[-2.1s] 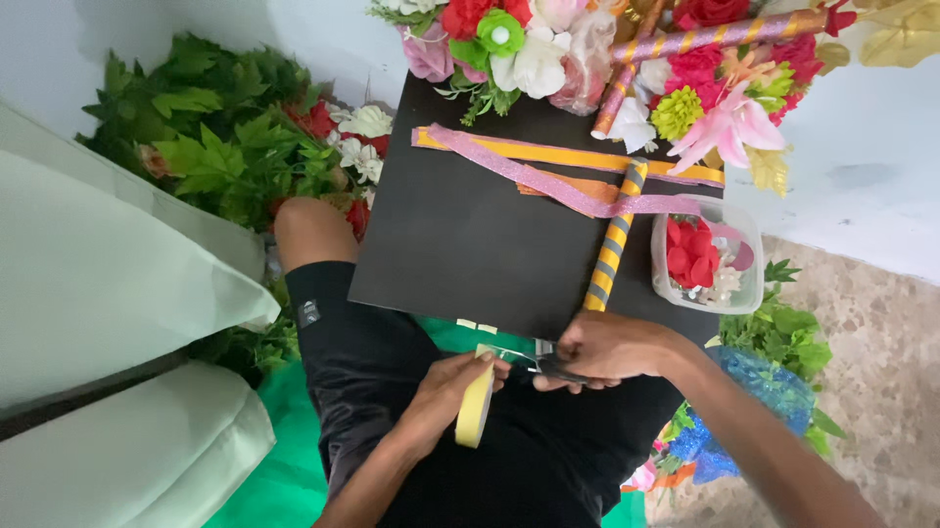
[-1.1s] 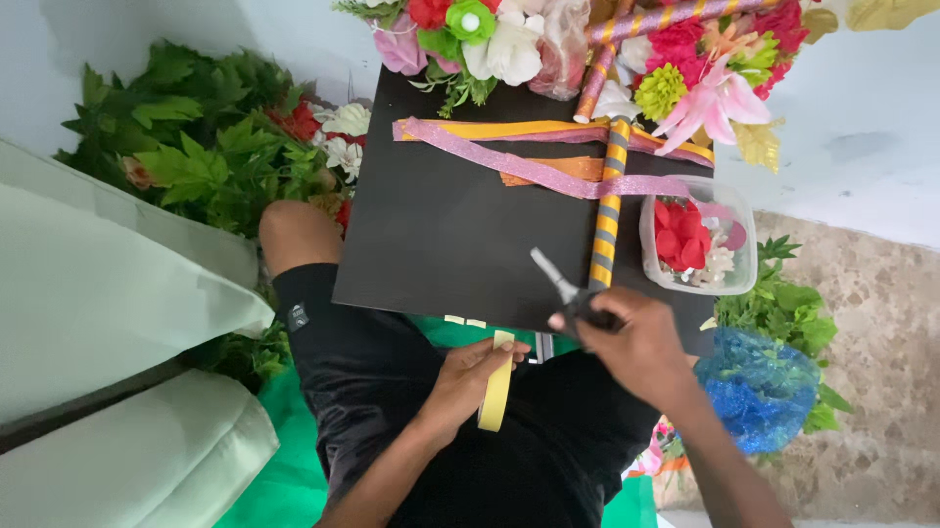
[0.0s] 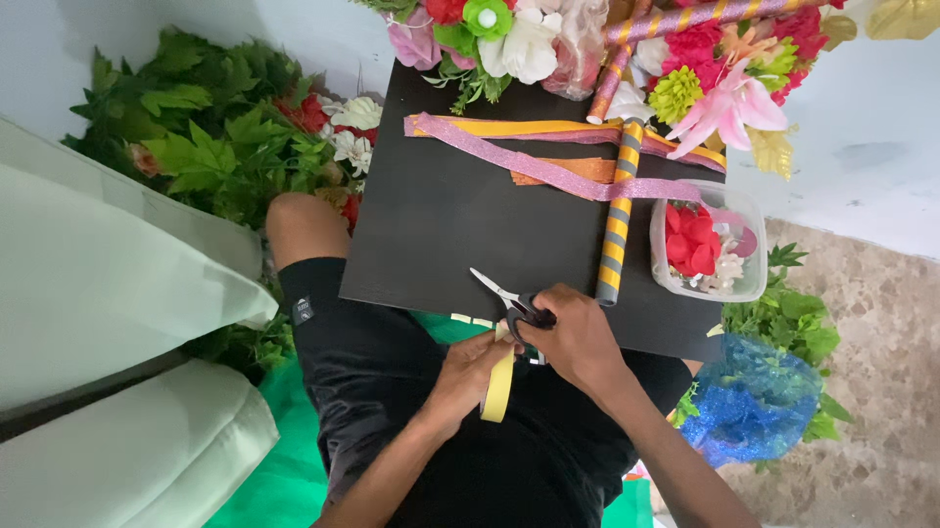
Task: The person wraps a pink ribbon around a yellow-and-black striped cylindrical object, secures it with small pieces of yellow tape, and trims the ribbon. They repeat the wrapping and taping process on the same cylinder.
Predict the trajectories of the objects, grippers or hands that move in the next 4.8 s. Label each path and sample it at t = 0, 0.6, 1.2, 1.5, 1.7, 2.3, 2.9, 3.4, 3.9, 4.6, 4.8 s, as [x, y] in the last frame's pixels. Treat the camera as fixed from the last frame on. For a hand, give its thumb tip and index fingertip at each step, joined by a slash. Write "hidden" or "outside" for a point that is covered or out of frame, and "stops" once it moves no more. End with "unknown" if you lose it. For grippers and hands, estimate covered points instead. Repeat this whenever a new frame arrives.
yellow tape roll: [498, 381] [500, 382] [500, 380] [500, 380] [500, 380] [499, 380] [503, 393] [519, 383] stops
black-handled scissors: [513, 302] [514, 296] [578, 354] [561, 347] [553, 343] [554, 343] [555, 360] [541, 307] [539, 306] stops
left hand: [511, 338]/[522, 356] [513, 338]/[525, 344] [508, 336]/[530, 354] [512, 336]/[531, 354] [511, 336]/[530, 354] [510, 336]/[529, 354] [519, 351]/[537, 363] [535, 338]/[544, 342] [536, 333]/[547, 340] [539, 342]/[546, 348] [539, 342]/[546, 347]
right hand: [519, 323]/[548, 331] [519, 319]/[538, 311] [568, 374]/[604, 392] [549, 367]/[599, 383] [540, 364]/[589, 378] [540, 365]/[582, 373] [546, 385]/[586, 393] [546, 324]/[569, 338] stops

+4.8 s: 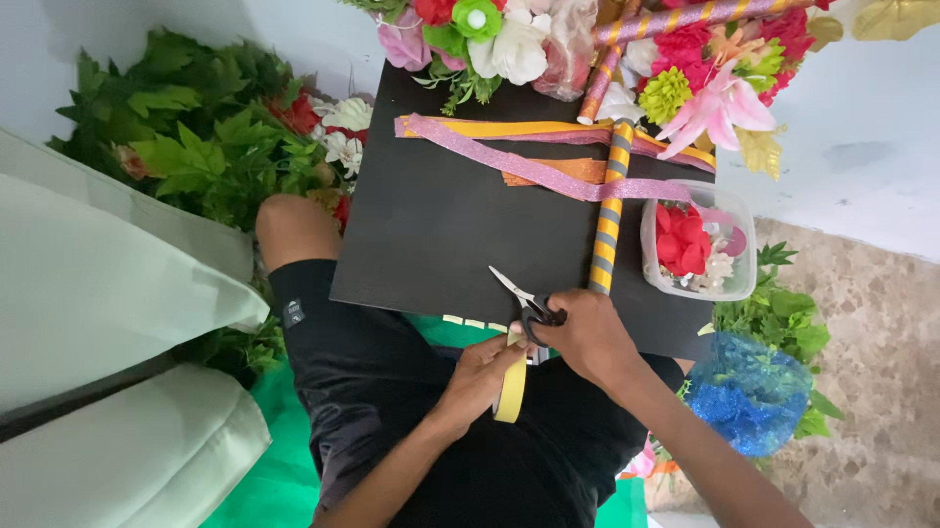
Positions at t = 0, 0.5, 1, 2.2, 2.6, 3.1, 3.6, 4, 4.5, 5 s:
yellow tape roll: [510, 384] [510, 386] [511, 382] [505, 389] [491, 391] [460, 391] [428, 363] stops
black-handled scissors: [526, 301] [529, 304] [583, 360] [572, 353] [568, 359] [544, 368] [456, 276] [437, 285] stops
left hand: [530, 342]/[537, 346] [518, 346]/[539, 358] [520, 342]/[541, 356] [518, 350]/[537, 361] [505, 352]/[524, 364] [470, 352]/[489, 362] [438, 319]/[453, 329] [437, 316]/[451, 330] [440, 316]/[453, 332] [439, 326]/[452, 331]
right hand: [535, 323]/[559, 336] [537, 326]/[579, 327] [568, 373]/[614, 397] [557, 371]/[597, 384] [551, 374]/[593, 392] [536, 387]/[573, 401] [463, 298]/[486, 296] [445, 306]/[468, 293] [442, 301]/[463, 291] [440, 303]/[468, 297]

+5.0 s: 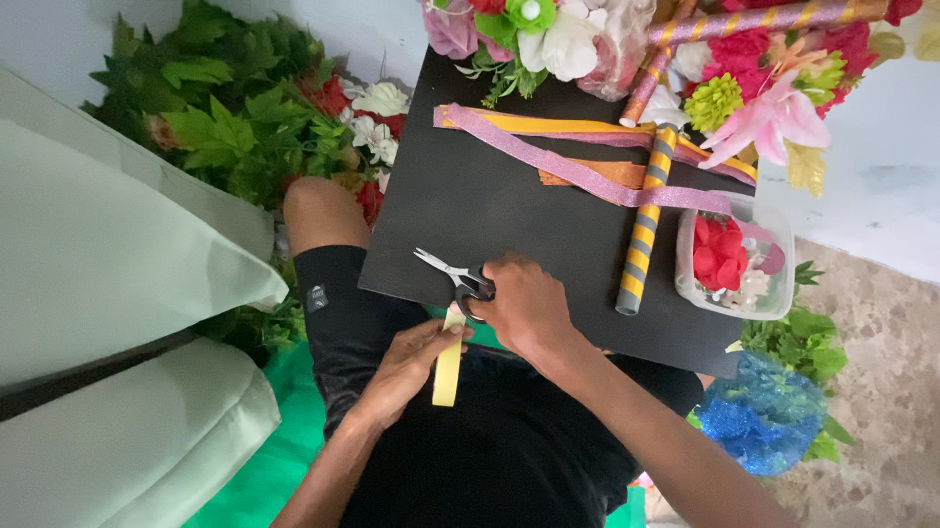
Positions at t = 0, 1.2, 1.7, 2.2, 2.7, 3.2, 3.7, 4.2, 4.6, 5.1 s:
yellow tape roll: [446, 367] [448, 365] [448, 365] [448, 365] [444, 382] [421, 352] [448, 235] [436, 216] [428, 230] [428, 230]
black-handled scissors: [460, 277] [507, 338] [500, 334] [493, 330] [499, 344] [548, 237] [552, 235] stops
pink glitter ribbon: [585, 176] [585, 176] [585, 176] [585, 176] [585, 176] [585, 176] [585, 176] [585, 176] [585, 190] [690, 257]
left hand: [463, 325]/[475, 331] [462, 322]/[479, 336] [463, 320]/[479, 335] [464, 320]/[479, 333] [459, 337]/[478, 352] [445, 311]/[456, 308] [479, 212]/[477, 190] [499, 218]/[479, 187] [621, 280]/[618, 271] [664, 170]/[681, 175]
right hand: [465, 301]/[494, 297] [494, 358]/[541, 368] [483, 352]/[536, 357] [475, 351]/[529, 355] [483, 365]/[542, 375] [551, 258]/[581, 265] [545, 263]/[572, 256] [615, 230]/[625, 204] [641, 206]/[643, 203] [771, 344]/[769, 335]

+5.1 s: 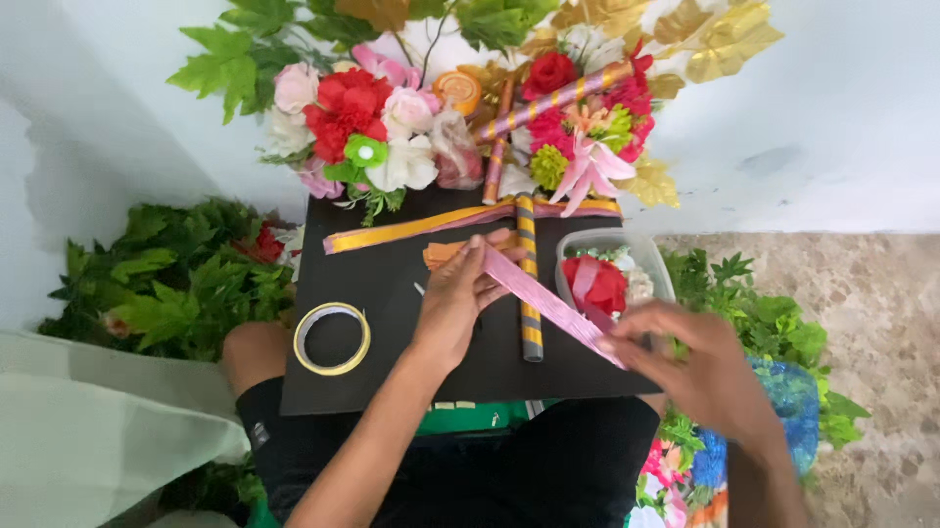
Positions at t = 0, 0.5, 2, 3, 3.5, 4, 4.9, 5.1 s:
pink glitter ribbon: [540, 298] [635, 466] [554, 480] [541, 470] [590, 511] [519, 459] [506, 454] [506, 453]
yellow-and-black striped tube: [529, 277] [529, 277] [530, 283] [562, 393] [473, 463] [468, 488] [462, 464] [462, 461]
left hand: [480, 240]/[511, 235] outside [549, 241]/[528, 244] [540, 304]/[539, 338] [480, 380]/[509, 428] [477, 428]/[501, 469] [488, 457]/[502, 435] [490, 458]/[502, 438]
right hand: [612, 353]/[610, 345] [683, 508]/[605, 480] [571, 496]/[564, 480] outside [613, 503]/[613, 503] [516, 437]/[514, 441] [507, 431]/[514, 447] [506, 436]/[513, 451]

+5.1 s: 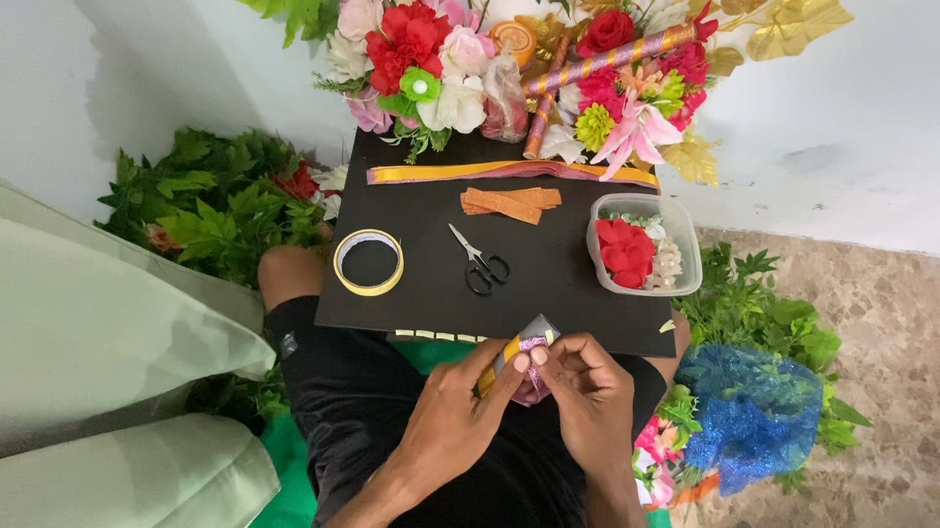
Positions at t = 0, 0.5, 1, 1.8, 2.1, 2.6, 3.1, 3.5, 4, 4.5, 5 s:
pink glitter ribbon: [532, 371] [533, 368] [533, 366] [509, 365] [437, 369] [468, 378] [521, 376] stops
yellow-and-black striped tube: [493, 368] [495, 367] [495, 367] [464, 377] [395, 392] [393, 415] [411, 396] [413, 398] [417, 400] stops
small piece of yellow tape: [487, 339] [487, 339] [487, 339] [487, 339] [487, 339] [483, 339] [544, 362] [534, 356] stops
left hand: [524, 362]/[531, 356] [525, 362]/[524, 369] [524, 361]/[525, 358] [497, 364]/[503, 362] [427, 374]/[434, 386] [454, 388]/[454, 377] [508, 378]/[498, 373] [522, 380]/[501, 384] [524, 383]/[491, 398] [517, 380]/[500, 390] [515, 377]/[514, 371]
right hand: [535, 353]/[539, 369] [536, 352]/[539, 366] [537, 352]/[539, 365] [524, 365]/[524, 375] [505, 362]/[499, 360] [493, 343]/[488, 350] [548, 365]/[546, 367] [534, 368]/[537, 370] [530, 374]/[537, 368] [531, 367]/[532, 340] [530, 375]/[524, 359]

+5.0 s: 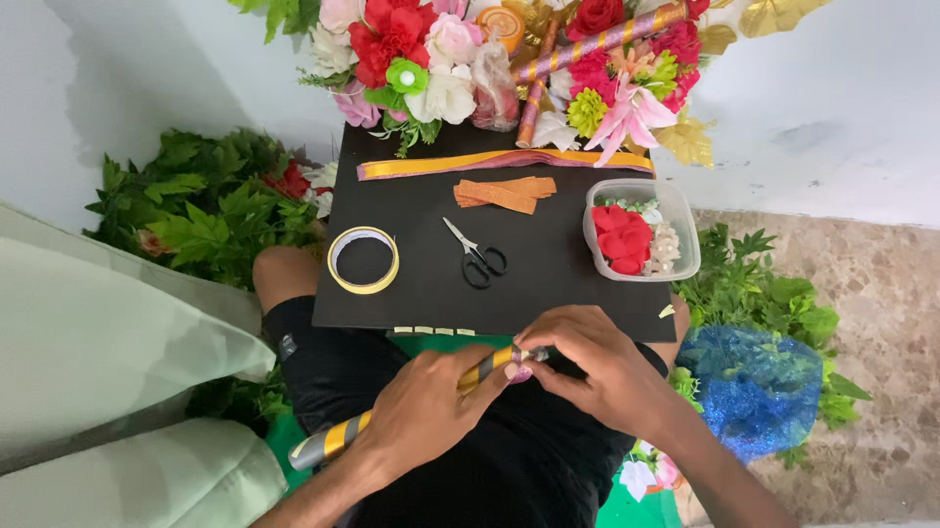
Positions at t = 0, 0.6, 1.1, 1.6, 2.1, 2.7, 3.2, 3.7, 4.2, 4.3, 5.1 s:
pink glitter ribbon: [520, 371] [529, 359] [531, 360] [534, 358] [537, 362] [534, 360] [534, 357] [537, 333] [547, 341] stops
yellow-and-black striped tube: [419, 400] [424, 398] [429, 395] [427, 396] [431, 397] [436, 402] [442, 397] [474, 402] [487, 400] stops
small piece of yellow tape: [526, 353] [532, 340] [536, 341] [536, 341] [541, 346] [540, 343] [545, 336] [546, 304] [545, 293] stops
left hand: [512, 369]/[512, 363] [519, 370]/[502, 360] [524, 368]/[511, 357] [520, 368]/[501, 344] [526, 374]/[500, 344] [525, 368]/[516, 349] [526, 361]/[518, 348] [517, 317]/[517, 371] [513, 296]/[526, 369] [515, 294]/[526, 367] [520, 293]/[520, 366]
right hand: [528, 367]/[521, 351] [529, 348]/[519, 329] [531, 351]/[522, 331] [533, 341]/[518, 328] [535, 353]/[521, 334] [535, 353]/[523, 335] [536, 353]/[526, 328] [534, 351]/[532, 368] [544, 339]/[538, 359] stops

